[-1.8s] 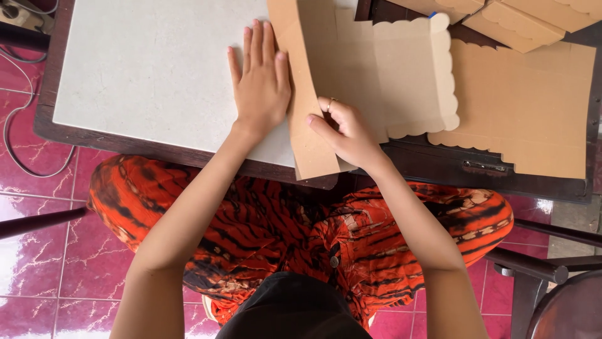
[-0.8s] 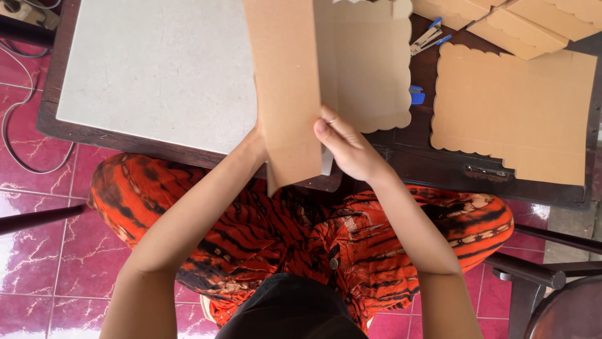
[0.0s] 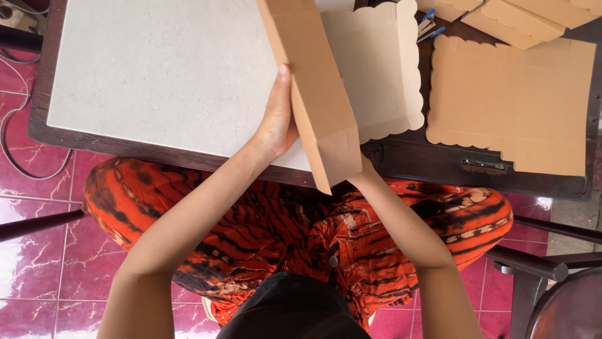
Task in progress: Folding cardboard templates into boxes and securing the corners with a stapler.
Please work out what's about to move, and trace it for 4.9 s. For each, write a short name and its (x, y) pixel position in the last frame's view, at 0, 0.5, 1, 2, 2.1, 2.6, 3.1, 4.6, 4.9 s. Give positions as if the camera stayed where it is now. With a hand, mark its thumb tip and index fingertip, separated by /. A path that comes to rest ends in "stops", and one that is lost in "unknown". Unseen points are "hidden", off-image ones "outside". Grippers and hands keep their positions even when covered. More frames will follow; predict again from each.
brown cardboard box template with scalloped edges: (329, 83) (318, 91) (308, 81) (316, 87) stops
left hand: (283, 66)/(318, 61) (303, 65)/(286, 47) (287, 57)/(251, 32) (281, 34)/outside (279, 24)/outside (281, 68)/(262, 29) (282, 141)/(265, 100) (277, 143)/(263, 94) (276, 150)/(263, 113)
right hand: (296, 131)/(300, 87) (326, 114)/(322, 77) (387, 62)/(383, 25) (290, 116)/(287, 80) (289, 116)/(287, 78) (296, 114)/(291, 75) stops

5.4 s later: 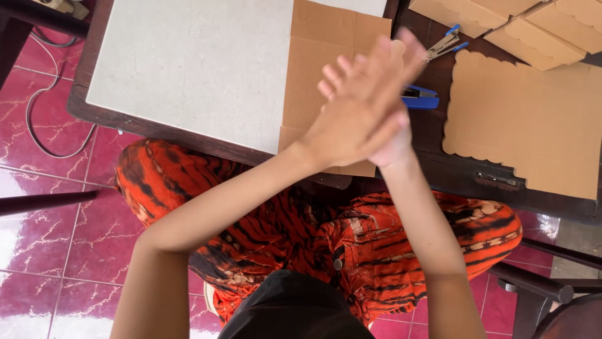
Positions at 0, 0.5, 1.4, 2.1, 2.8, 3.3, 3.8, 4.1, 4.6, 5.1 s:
brown cardboard box template with scalloped edges: (334, 89) (334, 89) (344, 86) (355, 83) (296, 87) (235, 86) (238, 79) (239, 74) stops
left hand: (398, 114)/(408, 61) (352, 80)/(366, 47) (376, 164)/(397, 110) (322, 124)/(335, 103) (234, 114)/(233, 91) (306, 150)/(307, 104) (342, 142)/(346, 98) (346, 130)/(349, 87) (344, 120)/(349, 81) (348, 124)/(353, 87)
right hand: (386, 73)/(347, 54) (407, 75)/(350, 62) (404, 103)/(403, 62) (424, 101)/(423, 61) (408, 110)/(404, 80) (342, 115)/(344, 77) (346, 122)/(348, 81) (362, 129)/(355, 113) (359, 105)/(362, 107) (356, 104)/(363, 105)

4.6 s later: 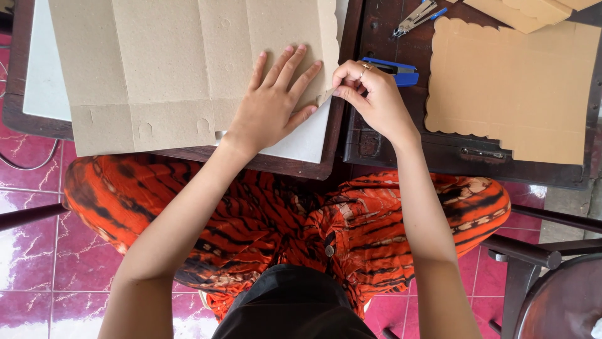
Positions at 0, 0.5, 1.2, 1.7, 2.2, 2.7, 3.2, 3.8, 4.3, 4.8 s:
left hand: (319, 107)/(320, 63) (324, 110)/(325, 69) (322, 106)/(318, 108) (312, 101)/(318, 95) (322, 93)/(326, 81) (315, 82)/(315, 83) (312, 74)/(310, 77) (313, 72)/(307, 80) (317, 83)/(309, 91) (320, 87)/(314, 94)
right hand: (334, 90)/(336, 91) (330, 89)/(337, 90) (329, 78)/(336, 85) (323, 85)/(322, 85) (324, 91)/(327, 89) (319, 103)/(333, 98) (320, 96)/(325, 96) (323, 92)/(321, 89) (323, 93)/(327, 103) (323, 91)/(324, 97)

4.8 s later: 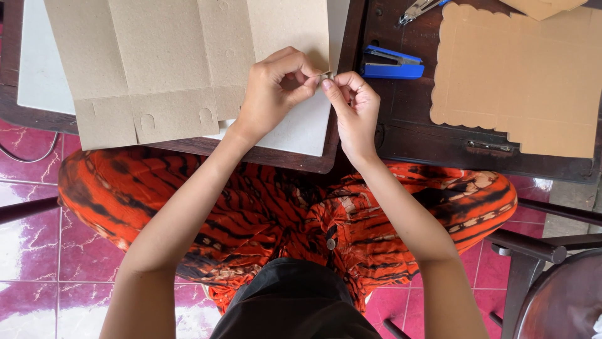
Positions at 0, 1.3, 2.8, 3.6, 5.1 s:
left hand: (321, 78)/(315, 85) (320, 76)/(316, 78) (322, 76)/(320, 81) (319, 69)/(320, 73) (320, 80)/(322, 75)

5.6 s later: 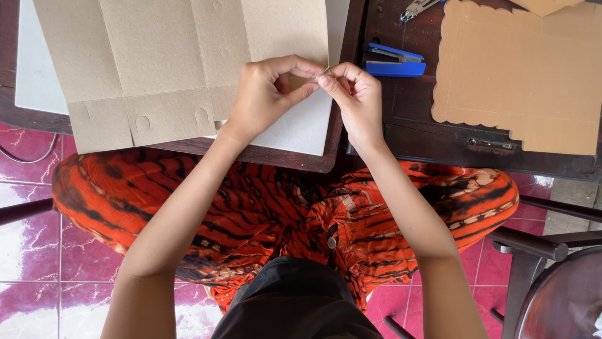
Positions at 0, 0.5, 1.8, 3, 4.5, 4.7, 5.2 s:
brown cardboard box template with scalloped edges: (186, 58) (186, 59) (183, 57) (172, 61) (173, 61) (173, 61) (178, 59)
left hand: (319, 85)/(321, 73) (316, 84)/(322, 71) (312, 77)/(313, 64) (303, 90)/(299, 99) (300, 88)/(301, 96) (302, 84)/(304, 84) (306, 99)/(312, 90)
right hand: (321, 76)/(323, 84) (322, 74)/(325, 84) (322, 81)/(324, 73) (306, 103)/(308, 99) (305, 97)/(309, 96) (308, 92)/(313, 96) (315, 98)/(315, 92)

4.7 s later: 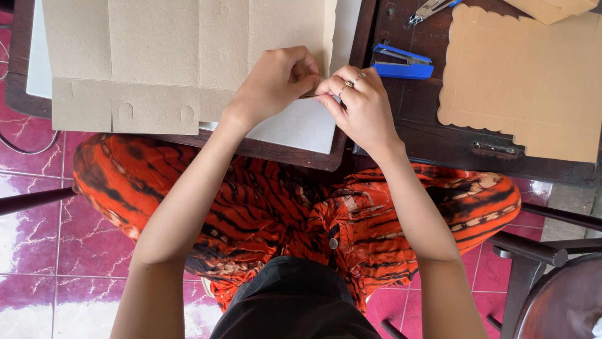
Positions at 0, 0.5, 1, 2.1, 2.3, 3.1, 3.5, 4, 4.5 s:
brown cardboard box template with scalloped edges: (188, 55) (194, 53) (189, 58) (205, 68) (208, 67) (207, 71) stops
left hand: (314, 82)/(315, 82) (318, 97)/(324, 88) (310, 114)/(336, 70) (326, 43)/(336, 18) (327, 43)/(335, 25) (330, 45)/(335, 51) (340, 55)/(341, 54) (348, 61)/(347, 57) (347, 60)/(348, 57)
right hand: (319, 90)/(324, 94) (325, 96)/(326, 90) (340, 79)/(336, 71) (352, 59)/(352, 44) (357, 53)/(351, 42) (347, 64)/(354, 50) (343, 70)/(352, 57) (358, 55)/(351, 56) (356, 53)/(352, 60)

